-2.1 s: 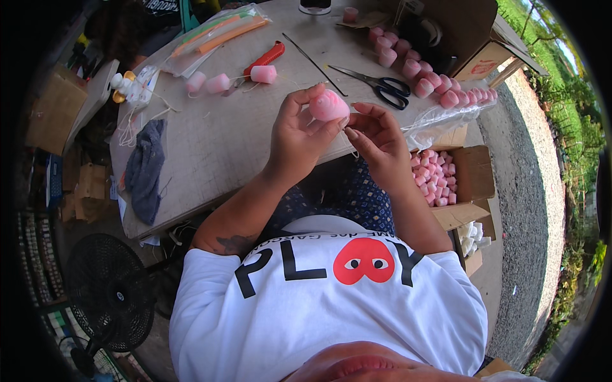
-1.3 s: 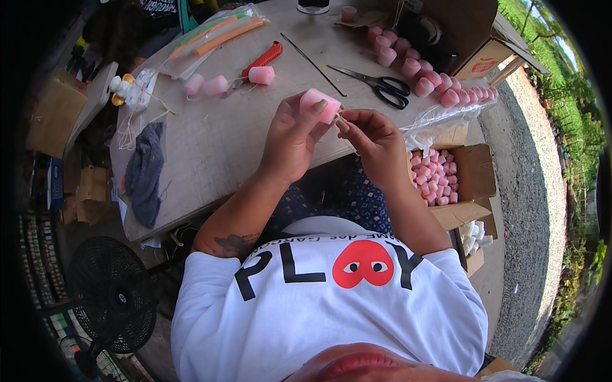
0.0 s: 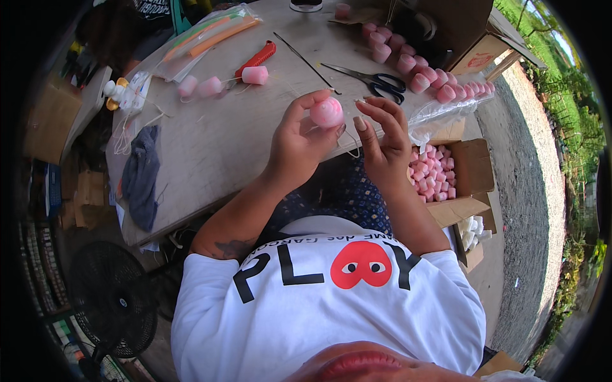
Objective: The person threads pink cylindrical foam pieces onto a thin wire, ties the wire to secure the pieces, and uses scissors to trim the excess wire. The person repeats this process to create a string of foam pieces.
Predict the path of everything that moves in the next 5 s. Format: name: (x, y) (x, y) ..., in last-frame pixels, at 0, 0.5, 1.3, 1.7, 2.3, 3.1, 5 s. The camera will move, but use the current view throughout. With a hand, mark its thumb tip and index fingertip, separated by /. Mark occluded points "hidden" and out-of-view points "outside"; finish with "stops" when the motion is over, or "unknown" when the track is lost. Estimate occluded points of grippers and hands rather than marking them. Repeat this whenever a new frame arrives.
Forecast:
pink foam cylinder: (327, 113) (348, 131) (345, 124) (334, 135) (296, 83) hidden (294, 79)
pink foam cylinder: hidden hidden hidden hidden hidden (383, 16) (291, 117)
thin white string: (352, 141) (360, 153) (386, 122) (333, 141) (404, 90) (386, 117) (311, 129)
left hand: (338, 128)/(326, 94) (348, 142)/(353, 107) (347, 138)/(350, 104) (347, 140)/(350, 110) (299, 78)/(317, 56) (380, 13)/(376, 7) (275, 110)/(284, 96)
right hand: (354, 122)/(356, 108) (361, 126)/(364, 119) (393, 123)/(400, 96) (348, 131)/(350, 117) (414, 107)/(404, 85) (398, 122)/(393, 120) (316, 134)/(317, 129)

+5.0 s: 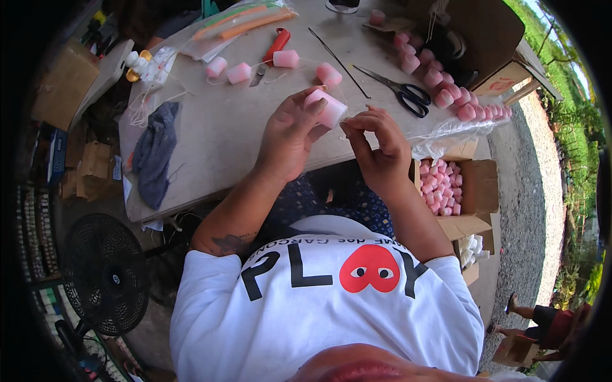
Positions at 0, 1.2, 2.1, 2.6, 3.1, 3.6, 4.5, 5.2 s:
pink foam cylinder: (326, 109) (346, 114) (380, 121) (341, 65) hidden hidden (333, 62) (333, 62)
pink and white foam cylinder: hidden hidden hidden hidden hidden hidden (323, 99) (328, 117)
thin white string: (344, 124) (362, 122) (408, 123) (462, 127) (403, 138) (401, 130) (349, 117) (355, 124)
left hand: (312, 100)/(321, 88) (350, 123)/(337, 88) (372, 133)/(380, 105) (335, 71)/(354, 55) (420, 56)/(423, 43) (405, 44)/(404, 38) (320, 114)/(323, 80) (330, 134)/(341, 100)
right hand: (348, 130)/(352, 124) (356, 131)/(364, 124) (422, 120)/(421, 116) (460, 131)/(456, 105) (418, 137)/(414, 135) (410, 137)/(405, 130) (361, 126)/(370, 122) (348, 133)/(354, 120)

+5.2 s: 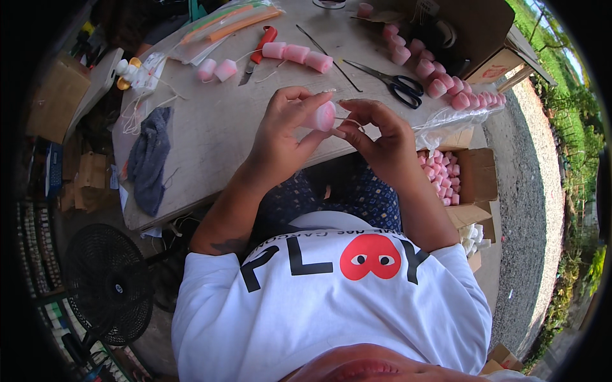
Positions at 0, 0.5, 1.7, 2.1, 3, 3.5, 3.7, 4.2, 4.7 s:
pink and white foam cylinder: (319, 116) (325, 117) (361, 125) (327, 78) (326, 75) stops
pink and white foam cylinder: hidden hidden hidden hidden (419, 36) (315, 93) (308, 102) (311, 103) (291, 95)
thin white string: (348, 121) (350, 120) (400, 124) (426, 126) (414, 114) (361, 117) (337, 115) (333, 118) (351, 106)
left hand: (323, 133)/(332, 97) (332, 140)/(305, 73) (368, 141)/(373, 106) (324, 88)/(341, 66) (421, 39)/(418, 28) (301, 78)/(319, 82) (283, 87)/(314, 92) (287, 91)/(315, 92) (275, 87)/(287, 82)
right hand: (341, 131)/(346, 117) (354, 127)/(353, 120) (421, 126)/(424, 120) (463, 134)/(466, 117) (415, 123)/(408, 115) (370, 122)/(373, 117) (346, 126)/(353, 120) (342, 128)/(346, 121) (359, 116)/(363, 110)

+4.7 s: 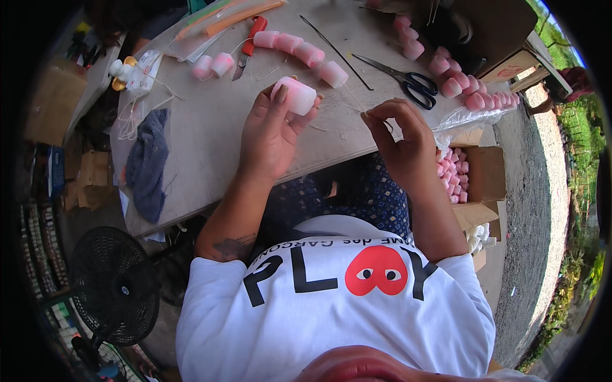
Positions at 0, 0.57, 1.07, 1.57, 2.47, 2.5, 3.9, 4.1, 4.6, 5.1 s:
pink and white foam cylinder: (295, 96) (256, 108) (310, 106) (372, 109) (273, 105) (280, 107) (263, 105) (266, 109) (290, 118) (298, 112)
thin metal rod: (336, 52) (333, 49) (314, 20) (467, 151) (332, 152) (336, 153) (325, 145) (330, 148) (328, 148) (374, 47)
thin white string: (361, 110) (385, 115) stops
left hand: (276, 89)/(290, 81) (242, 101)/(251, 95) (381, 161)/(407, 135) (375, 127)/(384, 95) (263, 100)/(280, 82) (276, 102)/(289, 82) (244, 106)/(259, 86) (259, 116)/(266, 88) (262, 124)/(269, 87) (291, 108)/(297, 96)
right hand: (370, 120)/(374, 114) (344, 56)/(341, 52) outside (463, 55)/(420, 5) (373, 174)/(366, 162) (370, 171)/(364, 158) (375, 174)/(377, 169) (378, 174)/(380, 170) (368, 166)/(368, 161) (398, 54)/(402, 50)

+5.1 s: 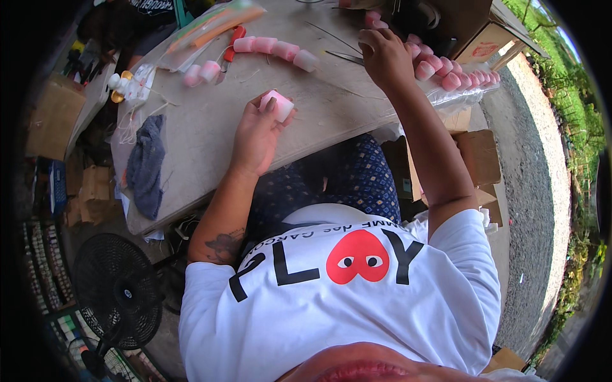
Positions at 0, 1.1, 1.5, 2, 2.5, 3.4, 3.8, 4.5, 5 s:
pink and white foam cylinder: (277, 106) (287, 110) (280, 110) (288, 109) (279, 109) (282, 113) (289, 117) stops
thin white string: (352, 93) (316, 108) (308, 113) (309, 110) (306, 114) (303, 112) (305, 103) (310, 101) (309, 107)
left hand: (270, 102)/(276, 92) (291, 121)/(284, 92) (282, 121)/(278, 89) (293, 124)/(281, 88) (283, 119)/(278, 93) (283, 122)/(279, 95) (299, 128)/(287, 98) (295, 128)/(289, 93) (298, 133)/(291, 97)
right hand: (367, 45)/(371, 41) (336, 117)/(333, 108) (330, 122)/(324, 112) (327, 119)/(323, 112) (326, 119)/(324, 111) (316, 116)/(313, 109) (315, 114)/(314, 105) (322, 114)/(319, 107) (327, 119)/(317, 110)

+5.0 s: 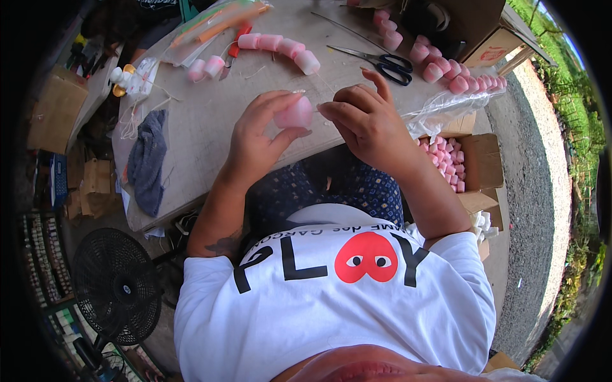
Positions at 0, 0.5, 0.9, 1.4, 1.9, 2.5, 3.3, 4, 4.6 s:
pink and white foam cylinder: (294, 113) (294, 113) (262, 105) (268, 114) (268, 114) (274, 105) (280, 118) (272, 116) (266, 115)
thin white string: (317, 107) (320, 108) (312, 96) (340, 96) (340, 96) (306, 106) (317, 78) (301, 99) (290, 113)
left hand: (303, 132)/(297, 96) (303, 133)/(293, 96) (275, 116)/(260, 86) (401, 148)/(433, 98) (199, 133)/(187, 93) (281, 118)/(273, 92) (261, 113)/(261, 77) (416, 81)/(418, 37) (265, 128)/(263, 101)
right hand: (334, 119)/(324, 110) (334, 117)/(330, 108) (302, 143)/(288, 124) (241, 237)/(234, 231) (339, 143)/(333, 127) (305, 114)/(301, 100) (292, 129)/(288, 121) (289, 115)/(282, 97) (304, 124)/(301, 118)

